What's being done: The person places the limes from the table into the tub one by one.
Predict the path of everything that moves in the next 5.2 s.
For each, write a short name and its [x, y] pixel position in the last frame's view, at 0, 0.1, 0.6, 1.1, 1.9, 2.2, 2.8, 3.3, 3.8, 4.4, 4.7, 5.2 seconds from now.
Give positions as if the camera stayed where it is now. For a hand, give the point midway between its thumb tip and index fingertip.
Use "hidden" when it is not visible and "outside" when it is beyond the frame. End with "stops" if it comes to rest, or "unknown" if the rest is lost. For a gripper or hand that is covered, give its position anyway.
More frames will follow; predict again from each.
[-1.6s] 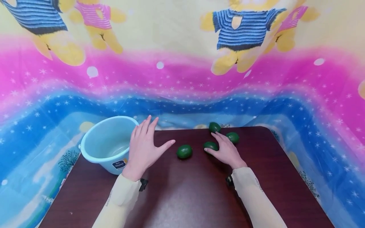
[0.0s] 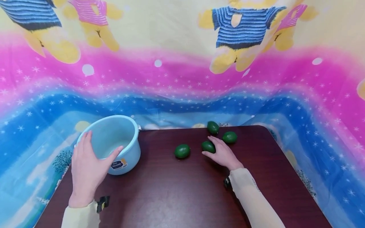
light blue plastic tub: [109, 144] [109, 144] [110, 144] [111, 144] [117, 143] stops
left hand: [106, 140] [101, 141] [93, 146] [101, 146] [104, 145] [104, 146] [111, 147] stops

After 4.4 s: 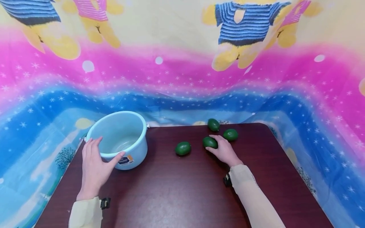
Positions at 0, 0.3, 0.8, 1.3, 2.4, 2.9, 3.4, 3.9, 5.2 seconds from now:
green lime: [210, 143] [210, 142] [208, 141] [206, 137] [200, 134] [194, 133] [187, 130] [179, 127] [146, 121]
right hand: [210, 142] [210, 140] [208, 140] [205, 136] [199, 133] [194, 132] [186, 128] [177, 126] [145, 121]

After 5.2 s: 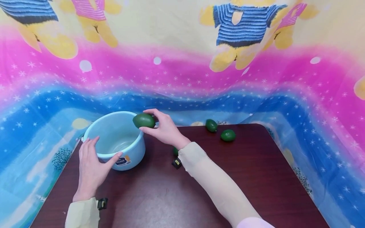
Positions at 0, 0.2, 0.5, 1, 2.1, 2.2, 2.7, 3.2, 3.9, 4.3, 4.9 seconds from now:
green lime: [144, 121] [137, 124] [127, 127] [120, 136] [123, 142] [121, 143] [112, 150] hidden hidden hidden hidden
right hand: [143, 121] [136, 123] [125, 127] [116, 136] [120, 143] [120, 143] [119, 130] [125, 115] [153, 100] [165, 102] [181, 108]

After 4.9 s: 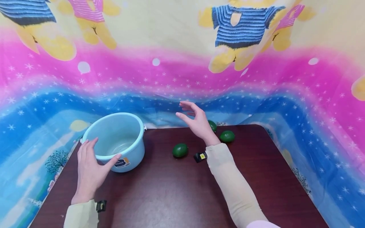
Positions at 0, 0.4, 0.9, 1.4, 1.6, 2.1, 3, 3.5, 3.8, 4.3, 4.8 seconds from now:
right hand: [180, 109] [185, 113] [186, 117] [187, 124] [186, 127] [182, 137] [179, 148] stops

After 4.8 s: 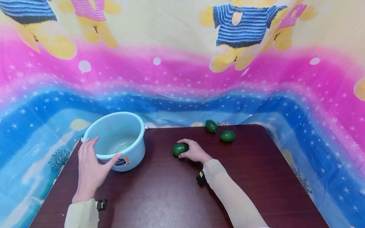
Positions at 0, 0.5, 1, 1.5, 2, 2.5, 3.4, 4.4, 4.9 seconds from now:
green lime: [180, 149] [181, 149] [181, 148] [182, 144] [181, 141] [180, 139] [178, 133] [174, 130] [173, 128]
right hand: [180, 149] [180, 149] [181, 147] [182, 144] [181, 141] [181, 139] [179, 132] [175, 129] [174, 127]

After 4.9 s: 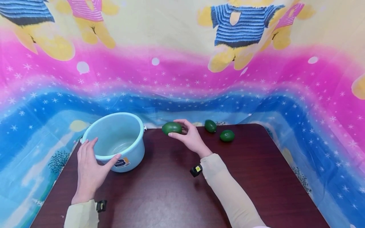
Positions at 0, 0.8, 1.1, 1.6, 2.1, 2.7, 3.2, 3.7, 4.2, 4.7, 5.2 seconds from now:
green lime: [172, 129] [168, 127] [166, 126] [161, 123] [152, 122] [146, 125] [138, 125] [126, 125] [120, 129] [120, 132] hidden
right hand: [173, 127] [169, 126] [168, 125] [162, 122] [153, 122] [147, 124] [139, 124] [126, 124] [119, 129] [120, 132] [120, 126]

